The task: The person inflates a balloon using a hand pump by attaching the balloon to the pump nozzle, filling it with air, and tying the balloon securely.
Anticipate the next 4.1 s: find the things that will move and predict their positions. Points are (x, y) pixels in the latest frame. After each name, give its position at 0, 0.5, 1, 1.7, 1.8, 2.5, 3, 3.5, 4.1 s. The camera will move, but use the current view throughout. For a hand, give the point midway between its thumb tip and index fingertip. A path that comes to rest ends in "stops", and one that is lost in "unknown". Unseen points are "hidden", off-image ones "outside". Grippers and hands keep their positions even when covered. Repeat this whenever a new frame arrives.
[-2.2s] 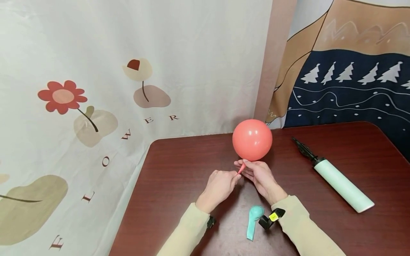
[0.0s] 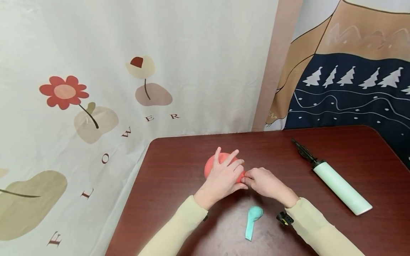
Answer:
red inflated balloon: (222, 168) (215, 166) (213, 171) (208, 169) (207, 166) (213, 168) (231, 182) (235, 175) (220, 153)
left hand: (238, 180) (231, 175) (234, 175) (226, 168) (223, 165) (227, 169) (249, 183) (233, 154) (237, 155)
right hand: (240, 183) (237, 179) (242, 175) (250, 170) (254, 167) (292, 161) (263, 136) (239, 156) (235, 169)

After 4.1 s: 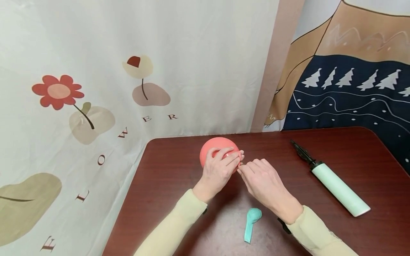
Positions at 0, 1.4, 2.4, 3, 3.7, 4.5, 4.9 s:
red inflated balloon: (219, 155) (230, 191) (238, 197) (241, 195) (236, 191) (232, 197) (229, 200)
left hand: (236, 157) (235, 174) (238, 172) (237, 166) (236, 167) (231, 167) (236, 174)
right hand: (234, 171) (238, 171) (246, 167) (244, 160) (245, 164) (241, 167) (239, 168)

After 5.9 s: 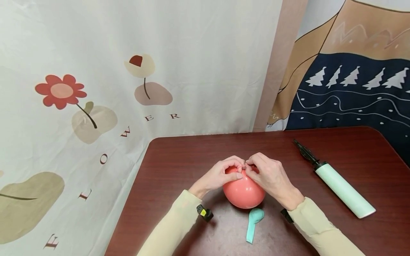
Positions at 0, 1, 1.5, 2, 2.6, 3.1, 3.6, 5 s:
red inflated balloon: (244, 188) (240, 180) (246, 179) (247, 174) (240, 171) (210, 160) (184, 155) (149, 156)
left hand: (237, 176) (232, 164) (230, 161) (225, 154) (224, 166) (193, 155) (167, 147) (253, 217)
right hand: (243, 167) (242, 167) (237, 165) (243, 167) (244, 161) (254, 164) (258, 165) (280, 165)

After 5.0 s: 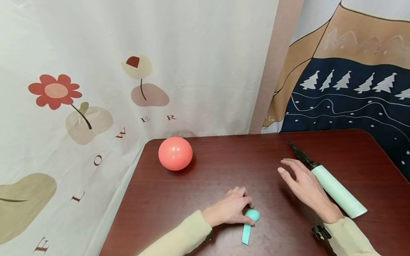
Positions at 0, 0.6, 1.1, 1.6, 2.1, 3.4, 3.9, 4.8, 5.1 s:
teal uninflated balloon: (250, 221) (235, 178) (230, 171) (231, 169) (233, 169) (244, 177) (225, 162) (202, 164) (200, 164)
left hand: (248, 218) (231, 175) (225, 165) (225, 163) (223, 164) (233, 175) (220, 159) (197, 156) (195, 157)
right hand: (276, 166) (268, 170) (242, 181) (236, 180) (237, 177) (299, 164) (313, 169) (324, 179) (321, 175)

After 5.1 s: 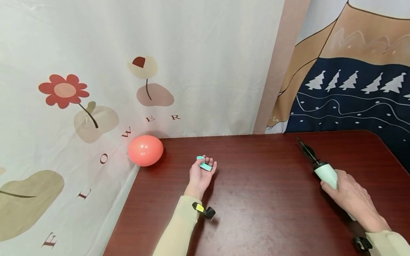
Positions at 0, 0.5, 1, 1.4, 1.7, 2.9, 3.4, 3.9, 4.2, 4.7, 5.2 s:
teal uninflated balloon: (204, 164) (204, 160) (207, 159) (210, 161) (208, 162) (210, 157) (212, 158) (218, 157) (218, 158) (217, 160) (220, 155)
mint and black hand pump: (333, 183) (319, 182) (302, 188) (296, 188) (295, 188) (283, 189) (279, 192) (275, 192) (272, 191) (267, 190) (263, 188)
left hand: (199, 156) (201, 154) (203, 156) (204, 157) (202, 158) (210, 152) (213, 153) (218, 155) (219, 157) (219, 159) (220, 156)
right hand: (326, 177) (309, 175) (287, 183) (281, 184) (280, 184) (268, 187) (263, 189) (260, 189) (259, 191) (253, 188) (252, 186)

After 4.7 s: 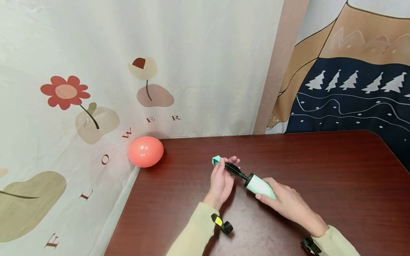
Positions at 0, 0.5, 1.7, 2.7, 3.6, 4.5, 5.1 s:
teal uninflated balloon: (217, 160) (220, 155) (222, 155) (217, 154) (217, 152) (206, 157) (208, 157)
mint and black hand pump: (267, 191) (263, 188) (264, 188) (261, 187) (260, 188) (249, 189) (248, 189)
left hand: (219, 160) (220, 157) (220, 162) (220, 154) (220, 153) (209, 157) (211, 158)
right hand: (253, 189) (252, 186) (253, 185) (249, 185) (248, 185) (243, 195) (243, 195)

